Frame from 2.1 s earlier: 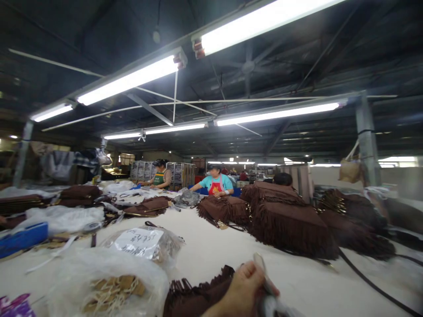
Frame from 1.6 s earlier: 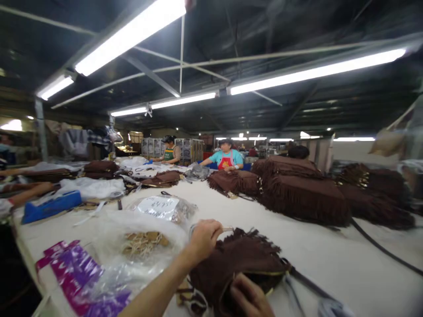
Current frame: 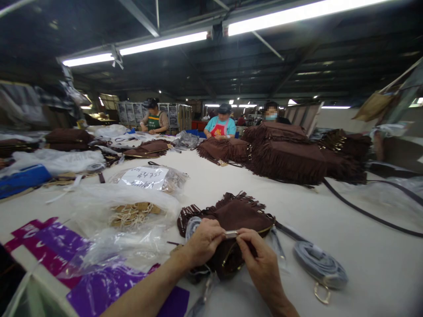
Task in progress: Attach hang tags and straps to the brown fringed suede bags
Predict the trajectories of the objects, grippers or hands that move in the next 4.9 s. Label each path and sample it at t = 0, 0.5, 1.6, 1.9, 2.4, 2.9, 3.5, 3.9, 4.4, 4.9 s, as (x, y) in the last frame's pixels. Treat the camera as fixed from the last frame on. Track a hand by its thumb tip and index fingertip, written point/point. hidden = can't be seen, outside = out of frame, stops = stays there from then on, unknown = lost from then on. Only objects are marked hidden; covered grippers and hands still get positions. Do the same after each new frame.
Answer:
coiled strap in grey wrap: (194, 229) (194, 230) (190, 234) (206, 248) (194, 232) (194, 233) (192, 232) (192, 230) (192, 233) (209, 257)
left hand: (225, 234)/(228, 243) (228, 235)/(228, 241) (216, 239)/(214, 242) (214, 234)/(215, 232) (221, 236)/(223, 240) (232, 235)/(237, 222) (225, 240)/(222, 243) (218, 241)/(224, 235) (225, 239)/(221, 244) (221, 234)/(230, 238)
right hand: (239, 239)/(238, 244) (239, 239)/(237, 247) (237, 238)/(234, 245) (244, 236)/(242, 241) (244, 235)/(242, 242) (243, 235)/(240, 243) (242, 235)/(239, 242) (244, 234)/(242, 242) (244, 235)/(242, 241) (249, 235)/(248, 242)

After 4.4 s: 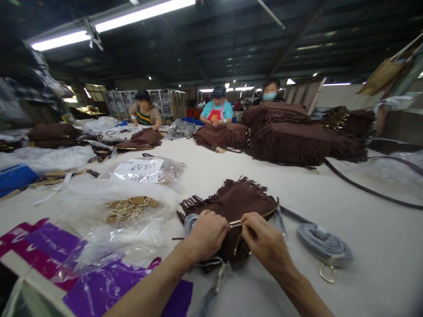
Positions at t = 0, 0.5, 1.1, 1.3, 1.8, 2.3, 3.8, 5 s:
brown fringed suede bag: (235, 208) (235, 209) (237, 208) (239, 207) (241, 205) stops
coiled strap in grey wrap: (192, 225) (210, 249) (211, 255) (213, 254) (212, 251) (211, 245) (208, 248) (203, 228)
left hand: (226, 228)/(223, 234) (222, 225)/(232, 227) (221, 229)/(220, 233) (222, 226)/(228, 227) (236, 229)/(240, 233) (239, 234)/(228, 238) (232, 235)/(227, 241) (231, 226)/(231, 231)
right hand: (247, 224)/(245, 231) (252, 223)/(251, 231) (252, 223)/(252, 234) (252, 223)/(251, 233) (257, 223)/(255, 231) (257, 227)/(257, 235) (254, 228)/(255, 237) (240, 227)/(244, 231)

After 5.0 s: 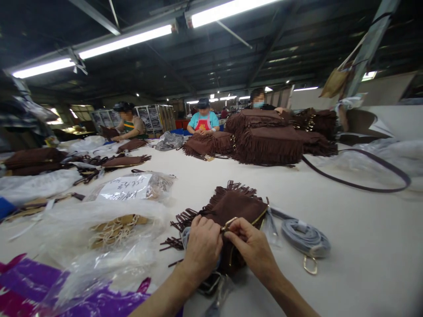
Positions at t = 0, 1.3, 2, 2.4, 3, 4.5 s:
coiled strap in grey wrap: (192, 240) (197, 247) (195, 245) (192, 240) (190, 241) (197, 255)
left hand: (219, 233)/(219, 238) (217, 226)/(220, 235) (227, 235)/(227, 235) (226, 237)/(227, 242) (222, 240)/(226, 244) (180, 208)/(184, 202)
right hand: (226, 233)/(230, 236) (236, 230)/(228, 225) (231, 232)/(229, 236) (231, 233)/(229, 240) (230, 235)/(229, 243) (201, 250)/(199, 226)

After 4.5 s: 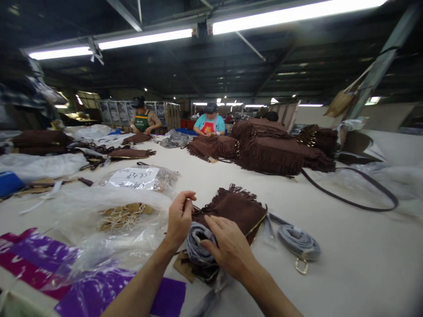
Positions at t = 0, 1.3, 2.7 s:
brown fringed suede bag: (231, 216) (211, 218) (224, 228)
coiled strap in grey wrap: (200, 244) (236, 237) hidden
left hand: (190, 201)/(193, 195) (216, 226)/(222, 230) (237, 265)/(236, 268)
right hand: (204, 240)/(203, 219) (245, 226)/(245, 229) (278, 282)/(274, 285)

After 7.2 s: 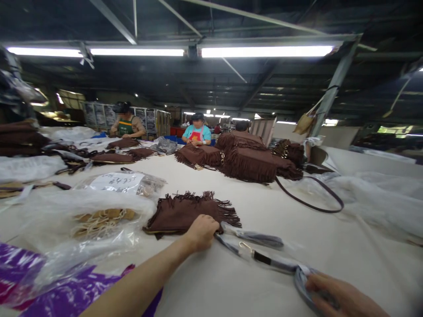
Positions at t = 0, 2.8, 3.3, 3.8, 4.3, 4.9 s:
brown fringed suede bag: (188, 215) (200, 216) (200, 216) (207, 213) (205, 211) (205, 211)
coiled strap in grey wrap: (314, 289) hidden hidden hidden (299, 261) (299, 261)
kraft paper hang tag with string: hidden (109, 217) (110, 210) (152, 211) (203, 218) (190, 213)
left hand: (212, 236)/(217, 234) (97, 228)/(105, 226) (110, 205)/(112, 206) (149, 204)/(146, 206) (200, 212)/(194, 214) (186, 210)/(181, 215)

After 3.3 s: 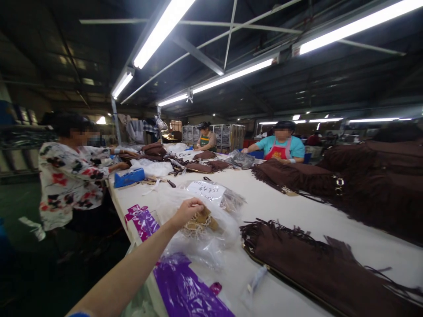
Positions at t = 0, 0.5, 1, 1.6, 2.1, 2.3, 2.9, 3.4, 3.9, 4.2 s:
brown fringed suede bag: (314, 269) (326, 271) (325, 267) stops
kraft paper hang tag with string: (204, 212) (247, 233) (331, 281) (297, 258) outside outside hidden hidden hidden hidden
left hand: (205, 208)/(204, 208) (245, 224)/(238, 223) (325, 268)/(307, 264) (292, 251)/(279, 252) outside outside outside outside outside (339, 295)/outside

